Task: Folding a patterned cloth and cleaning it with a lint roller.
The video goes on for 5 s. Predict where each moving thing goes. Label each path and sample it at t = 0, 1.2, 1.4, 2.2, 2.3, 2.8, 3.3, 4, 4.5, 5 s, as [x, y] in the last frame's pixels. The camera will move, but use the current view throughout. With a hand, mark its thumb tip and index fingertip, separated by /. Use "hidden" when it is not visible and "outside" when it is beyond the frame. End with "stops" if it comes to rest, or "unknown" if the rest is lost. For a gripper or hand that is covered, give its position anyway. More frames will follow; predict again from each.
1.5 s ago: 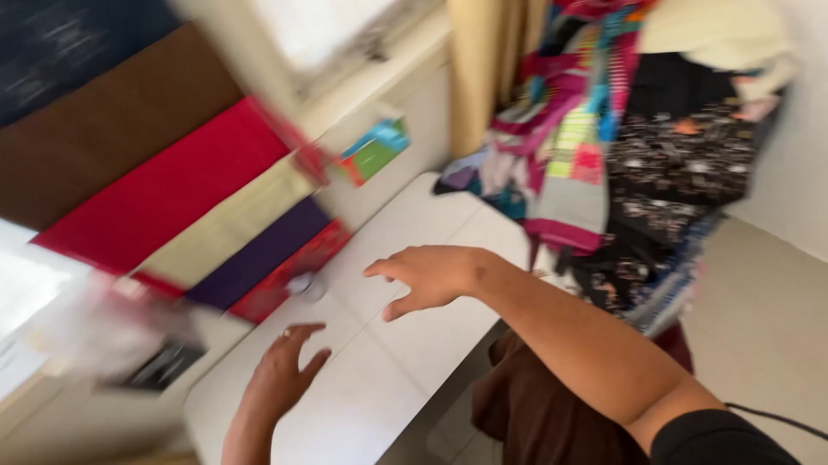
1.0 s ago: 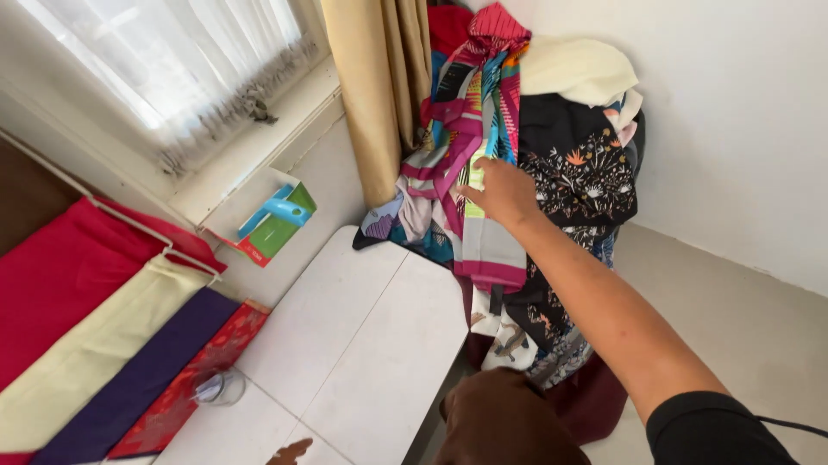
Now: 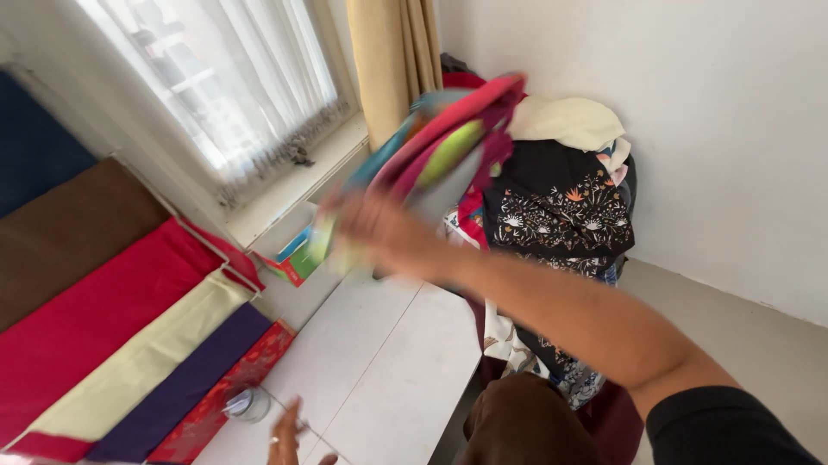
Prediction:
multicolored patterned cloth with magenta border: [433, 152] outside outside outside outside outside outside outside outside outside
left hand: [340, 454]/[300, 404] outside outside outside outside outside outside outside outside outside
right hand: [337, 241]/[318, 216] outside/[182, 428] outside/[242, 430] outside outside/[297, 462] [282, 369]/[262, 351] [219, 428]/[211, 432] outside/[214, 440] [294, 400]/[267, 393] outside

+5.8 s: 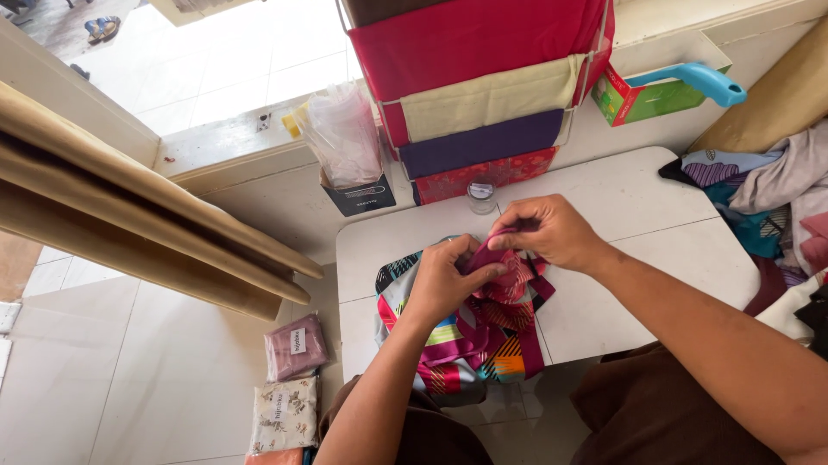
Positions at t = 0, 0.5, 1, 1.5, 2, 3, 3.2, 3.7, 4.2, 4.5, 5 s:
multicolored patterned cloth with magenta border: [472, 323] [500, 278] [519, 260] [492, 309] [502, 292] [546, 253] [523, 268] [516, 282] stops
left hand: [499, 269]/[483, 264] [449, 262]/[458, 236] [361, 248]/[366, 209] [464, 247]/[456, 234] [448, 255]/[460, 235] [363, 259]/[363, 231] [418, 276]/[422, 284] [459, 265]/[464, 240] [457, 235]/[461, 237] [448, 234]/[441, 236] [442, 237]/[434, 234]
right hand: [494, 246]/[494, 239] [624, 138]/[625, 141] outside/[802, 88] [485, 259]/[480, 247] [526, 218]/[516, 209] [670, 157]/[660, 151] [547, 229]/[562, 175] [511, 237]/[502, 247] [521, 233]/[511, 239] [512, 261]/[513, 245] [526, 253]/[519, 241]

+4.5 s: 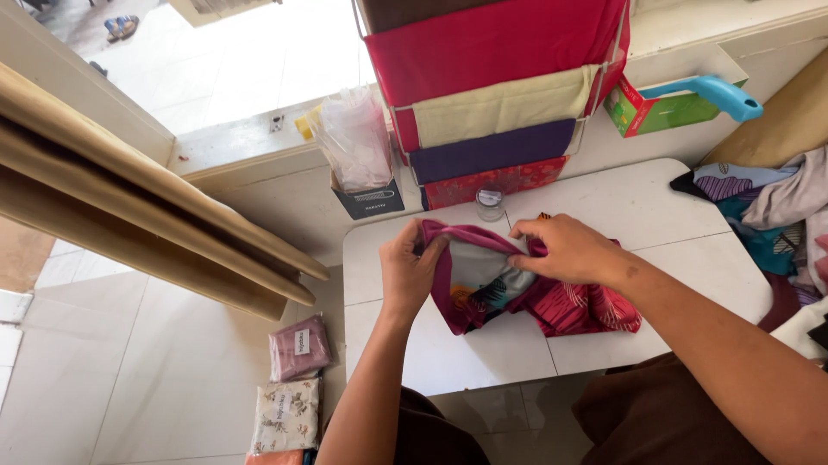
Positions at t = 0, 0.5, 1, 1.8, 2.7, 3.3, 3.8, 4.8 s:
multicolored patterned cloth with magenta border: [517, 284] [519, 283] [519, 275] [519, 273] [507, 282] [514, 284] [511, 289] [485, 324]
left hand: [452, 233]/[444, 235] [446, 236]/[438, 233] [395, 227]/[411, 229] [306, 239]/[315, 231] [481, 249]/[473, 249] [497, 257]/[484, 257] [515, 271]/[491, 267] [420, 402]/[403, 408]
right hand: [514, 262]/[515, 246] [528, 255]/[521, 242] [564, 238]/[554, 224] [674, 174]/[680, 144] [525, 248]/[524, 235] [512, 253]/[507, 235] [507, 235]/[502, 231] [499, 305]/[541, 316]

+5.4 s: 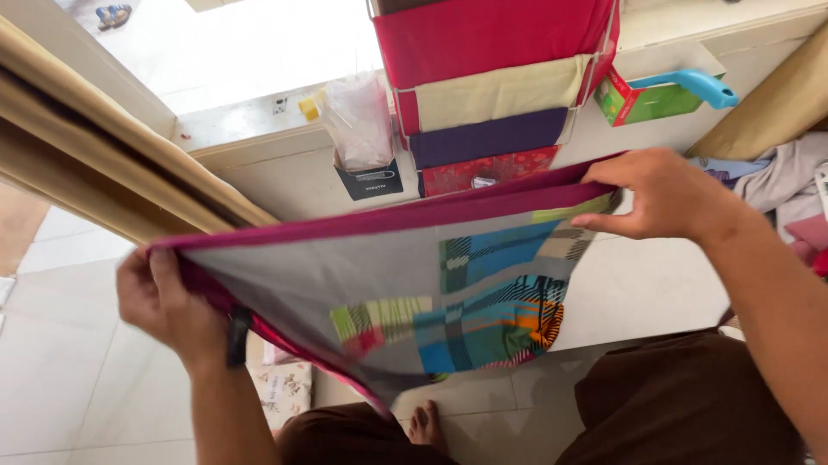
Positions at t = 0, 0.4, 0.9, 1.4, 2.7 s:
multicolored patterned cloth with magenta border: [414, 284] [435, 265] [456, 232] [479, 175] [471, 246]
left hand: [157, 246]/[158, 246] [155, 182]/[154, 181] [223, 116]/[226, 122] [162, 121]/[163, 130] [259, 191]/[259, 189]
right hand: [581, 223]/[590, 192] [674, 242]/[664, 216] [741, 112]/[730, 99] [790, 36]/[779, 17] [667, 194]/[684, 148]

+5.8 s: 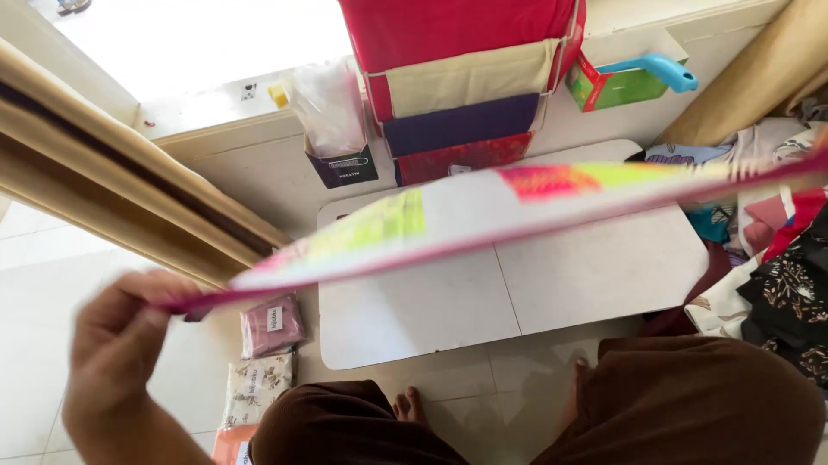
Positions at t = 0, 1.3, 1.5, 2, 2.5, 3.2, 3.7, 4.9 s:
multicolored patterned cloth with magenta border: [459, 217] [459, 293] [458, 290] [459, 283] [462, 257] [476, 270] [456, 279] [456, 279]
blue lint roller: [652, 66] [652, 66] [652, 66] [652, 66] [652, 66] [652, 66] [652, 66] [580, 304]
left hand: [164, 315]/[174, 305] [326, 260]/[321, 260] [331, 260]/[328, 256] [337, 258]/[334, 255] [366, 260]/[363, 239] [370, 336]/[368, 294] [368, 368]/[360, 331] [378, 337]/[393, 289]

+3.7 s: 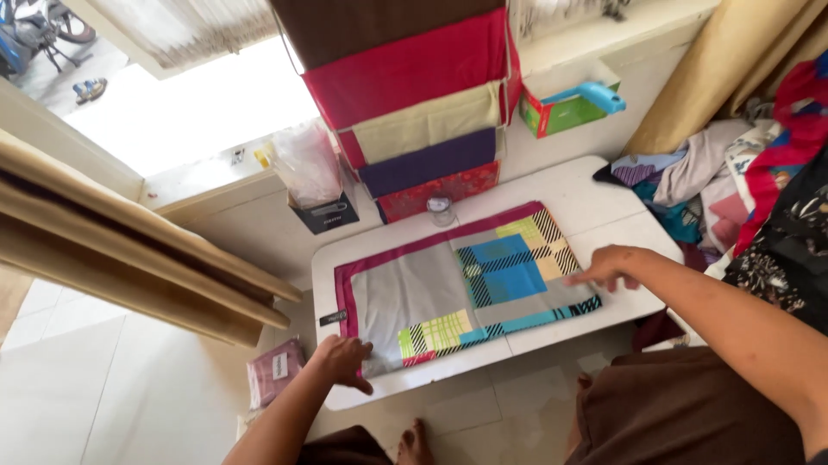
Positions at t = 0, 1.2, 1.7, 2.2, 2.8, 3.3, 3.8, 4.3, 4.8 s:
blue lint roller: [589, 93] [559, 309] [521, 226] [562, 320] [467, 317] [350, 353] [542, 298] [507, 275] [348, 332]
left hand: [367, 391]/[358, 355] [375, 359]/[387, 312] [363, 358]/[372, 310] [354, 366]/[366, 306] [340, 369]/[348, 318] [341, 324]/[351, 315] [341, 363]/[358, 321] [337, 321]/[347, 312] [332, 315]/[341, 307]
right hand: [565, 280]/[604, 285] [584, 306]/[586, 293] [540, 238]/[541, 224] [585, 301]/[573, 290] [498, 312]/[478, 304] [367, 354]/[358, 343] [570, 299]/[550, 288] [532, 272]/[515, 264] [369, 331]/[361, 319]

